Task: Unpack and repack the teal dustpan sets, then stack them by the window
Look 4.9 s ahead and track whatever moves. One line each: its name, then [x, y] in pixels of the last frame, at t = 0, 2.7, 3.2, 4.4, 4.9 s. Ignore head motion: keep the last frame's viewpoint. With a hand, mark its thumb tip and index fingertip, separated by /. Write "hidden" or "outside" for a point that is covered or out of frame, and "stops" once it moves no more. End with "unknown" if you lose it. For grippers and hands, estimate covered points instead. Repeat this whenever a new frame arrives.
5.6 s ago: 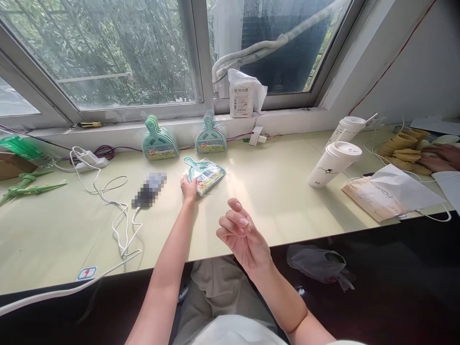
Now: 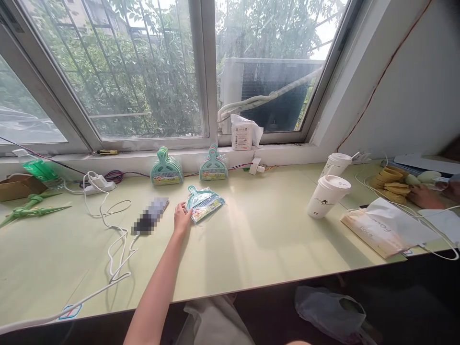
teal dustpan: [203, 203] [191, 196] [205, 191] [213, 198] [215, 198]
small teal brush with blue bristles: [203, 201] [191, 194] [205, 190] [212, 195] [214, 195]
colorful paper label card: [206, 210] [197, 199] [211, 200] [219, 205] [222, 205]
clear plastic bag: [205, 205] [194, 196] [207, 192] [206, 193] [178, 176]
left hand: [191, 208]/[186, 203] [193, 207]/[192, 200] [207, 212]/[200, 197] [196, 183]/[189, 174] [160, 166]/[159, 167]

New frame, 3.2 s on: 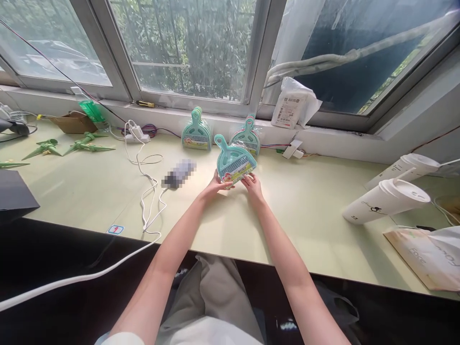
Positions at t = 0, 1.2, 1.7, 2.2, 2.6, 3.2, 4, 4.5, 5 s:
teal dustpan: [234, 161] [241, 170] [243, 171] [245, 166] [239, 174] [248, 173] [242, 177] [226, 180] [229, 179]
small teal brush with blue bristles: [234, 160] [241, 167] [243, 168] [245, 164] [238, 172] [248, 173] [254, 183] [265, 194] [268, 192]
colorful paper label card: [239, 172] [246, 179] [249, 179] [250, 175] [283, 173] [311, 188] stops
clear plastic bag: [235, 163] [232, 163] [206, 140] [179, 156] stops
left hand: [233, 183]/[228, 166] [228, 150]/[221, 139] [193, 125]/[192, 126] [219, 146]/[217, 146] [227, 167]/[229, 169] [244, 175]/[246, 165] [235, 170]/[240, 163] [210, 165]/[212, 166] [210, 165]/[214, 169]
right hand: [245, 175]/[246, 172] [252, 177]/[251, 173] [254, 177]/[254, 176] [252, 174]/[255, 175] [285, 173]/[283, 181] [252, 173]/[249, 174] [272, 172]/[262, 178] [272, 179]/[274, 175] [272, 176]/[274, 170]

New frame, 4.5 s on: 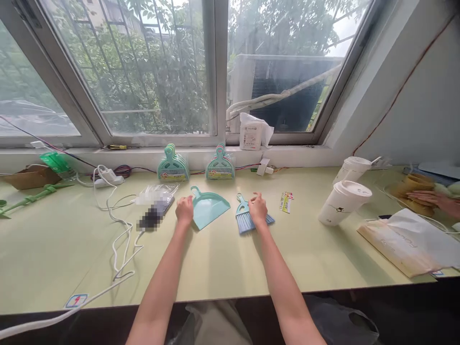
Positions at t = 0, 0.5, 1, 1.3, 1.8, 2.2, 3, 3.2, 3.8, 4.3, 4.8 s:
teal dustpan: [208, 208] [211, 207] [212, 208] [228, 215] [239, 213] [240, 215] [208, 198] [202, 193] [206, 195] [211, 196] [213, 195]
small teal brush with blue bristles: [248, 216] [250, 213] [253, 215] [239, 212] [240, 212] [241, 213] [209, 196] [204, 193] [207, 195] [212, 196] [213, 193]
colorful paper label card: [286, 201] [286, 201] [286, 201] [286, 201] [286, 201] [286, 201] [286, 201] [288, 199] [250, 202] [226, 192] [219, 202]
left hand: [190, 196]/[193, 197] [189, 196]/[194, 199] [196, 203]/[196, 203] [219, 210]/[217, 214] [217, 210]/[225, 208] [217, 210]/[223, 210] [202, 198]/[201, 195] [198, 195]/[197, 191] [201, 196]/[196, 191] [208, 197]/[204, 193] [211, 202]/[207, 193]
right hand: [251, 199]/[253, 195] [250, 196]/[251, 190] [246, 210]/[248, 208] [236, 207]/[237, 206] [231, 210]/[232, 209] [229, 211]/[232, 209] [257, 189]/[260, 183] [272, 194]/[276, 189] [247, 204]/[250, 200] [230, 197]/[230, 189] [219, 207]/[216, 198]

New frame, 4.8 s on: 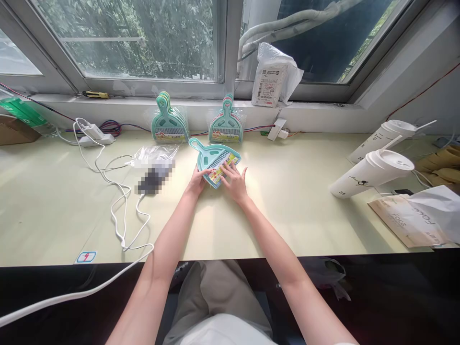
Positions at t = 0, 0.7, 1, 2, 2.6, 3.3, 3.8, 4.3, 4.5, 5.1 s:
teal dustpan: [216, 162] [221, 166] [219, 165] [215, 167] [217, 169] [224, 163] [220, 177] [218, 177] [219, 172] [222, 171]
small teal brush with blue bristles: [216, 159] [220, 164] [218, 163] [215, 165] [217, 167] [222, 160] [219, 174] [216, 175] [218, 169] [221, 168]
colorful paper label card: [223, 170] [223, 170] [221, 169] [220, 173] [222, 175] [228, 169] [227, 180] [224, 181] [225, 176] [226, 175]
clear plastic bag: [155, 155] [155, 155] [155, 155] [155, 155] [155, 155] [179, 150] [189, 169] [180, 157] [176, 152] [200, 145]
left hand: [213, 170]/[209, 159] [216, 175]/[212, 158] [214, 175]/[210, 159] [212, 170]/[207, 157] [186, 155]/[185, 153] [173, 162]/[184, 160] [198, 170]/[197, 169] unknown
right hand: [222, 175]/[219, 165] [229, 170]/[240, 162] [228, 169]/[229, 165] [221, 175]/[224, 169] [222, 176]/[224, 171] [229, 171]/[230, 167] [227, 180]/[227, 175] [225, 180]/[225, 176] [225, 180]/[227, 175] [227, 177]/[229, 172]

